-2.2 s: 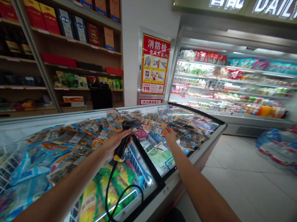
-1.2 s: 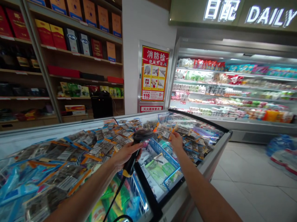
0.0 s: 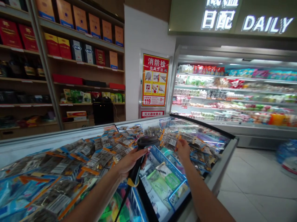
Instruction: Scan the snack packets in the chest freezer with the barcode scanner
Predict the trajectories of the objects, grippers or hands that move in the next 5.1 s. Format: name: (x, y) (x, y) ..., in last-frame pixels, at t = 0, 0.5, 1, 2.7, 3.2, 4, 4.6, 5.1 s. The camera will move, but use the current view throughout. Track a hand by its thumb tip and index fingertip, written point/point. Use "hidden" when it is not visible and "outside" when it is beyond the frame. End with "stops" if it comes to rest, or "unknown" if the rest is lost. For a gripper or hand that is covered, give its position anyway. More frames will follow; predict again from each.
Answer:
black and yellow barcode scanner: (141, 154) (139, 152) (133, 153) (128, 159) (129, 158) (133, 160) (132, 160) (139, 156)
left hand: (149, 149)/(149, 155) (145, 146)/(145, 156) (139, 145)/(138, 155) (136, 152)/(135, 161) (136, 153)/(135, 161) (140, 155)/(138, 162) (140, 154)/(139, 161) (147, 150)/(144, 155)
right hand: (177, 140)/(178, 140) (174, 140)/(176, 139) (169, 138)/(169, 135) (170, 143)/(170, 141) (173, 143)/(174, 140) (176, 143)/(175, 140) (175, 143)/(174, 140) (173, 150)/(171, 148)

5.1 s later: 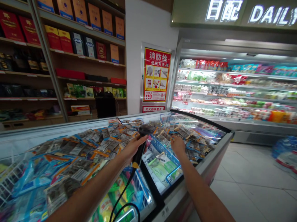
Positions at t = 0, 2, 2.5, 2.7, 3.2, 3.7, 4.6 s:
black and yellow barcode scanner: (142, 141) (173, 152) (174, 143) (183, 142) (173, 146) (173, 149) (169, 132)
orange-edged snack packet: hidden (142, 128) (149, 129) (154, 128) hidden hidden hidden
left hand: (149, 136)/(147, 141) (137, 125)/(136, 123) (144, 126)/(144, 125) (154, 127)/(153, 126) (140, 135)/(140, 129) (118, 136)/(116, 134) (142, 134)/(140, 133)
right hand: (172, 139)/(170, 138) (170, 143)/(167, 147) (171, 136)/(172, 143) (180, 136)/(180, 142) (170, 139)/(170, 144) (170, 142)/(169, 149) (167, 127)/(168, 133)

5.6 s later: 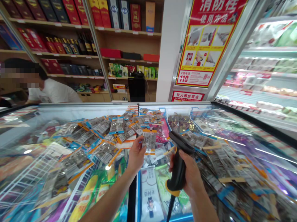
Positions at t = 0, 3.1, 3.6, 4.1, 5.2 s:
black and yellow barcode scanner: (179, 159) (121, 191) (145, 171) (139, 168) (104, 193)
orange-edged snack packet: hidden (54, 189) (54, 189) (51, 185) (95, 143)
left hand: (146, 147)/(144, 139) outside/(129, 200) (137, 207)/(145, 180) (62, 179)/(57, 170) (94, 141)/(92, 140)

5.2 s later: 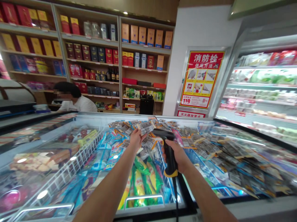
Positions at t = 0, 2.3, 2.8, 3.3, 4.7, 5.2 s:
black and yellow barcode scanner: (168, 147) (125, 134) (136, 137) (136, 140) (149, 148) (150, 145)
orange-edged snack packet: hidden (147, 140) hidden hidden (180, 130) (194, 133)
left hand: (143, 129)/(142, 128) (125, 129)/(128, 139) (139, 136)/(139, 142) (139, 138)/(141, 146) (154, 151)/(152, 155) (153, 146)/(151, 152)
right hand: (166, 140)/(163, 145) (146, 144)/(154, 140) unknown

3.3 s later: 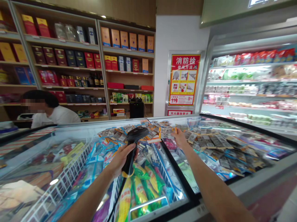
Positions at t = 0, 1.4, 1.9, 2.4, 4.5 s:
black and yellow barcode scanner: (133, 146) (147, 151) (148, 148) (133, 143) (158, 146)
orange-edged snack packet: hidden (173, 129) (185, 129) (196, 130) hidden
left hand: (136, 144)/(138, 152) (152, 153)/(151, 158) (150, 149)/(149, 156) (137, 140)/(136, 150) (162, 144)/(162, 150)

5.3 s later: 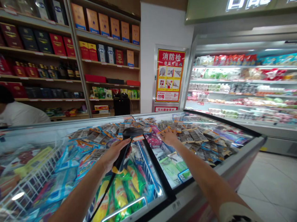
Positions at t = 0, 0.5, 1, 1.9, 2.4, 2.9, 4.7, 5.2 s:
black and yellow barcode scanner: (127, 144) (118, 143) (117, 143) (127, 149) (119, 144) (119, 143) (114, 142) (117, 143)
orange-edged snack packet: hidden hidden (151, 128) (161, 129) hidden hidden hidden hidden
left hand: (131, 139)/(132, 149) (123, 138)/(123, 149) (122, 137)/(122, 146) (132, 146)/(131, 155) (125, 139)/(123, 152) (125, 140)/(123, 151) (119, 138)/(119, 147) (121, 141)/(120, 150)
right hand: (161, 137)/(160, 134) (155, 127)/(157, 129) (157, 128)/(157, 127) (166, 124)/(165, 123) (159, 131)/(158, 130) (148, 130)/(152, 130) (156, 117)/(158, 117) unknown

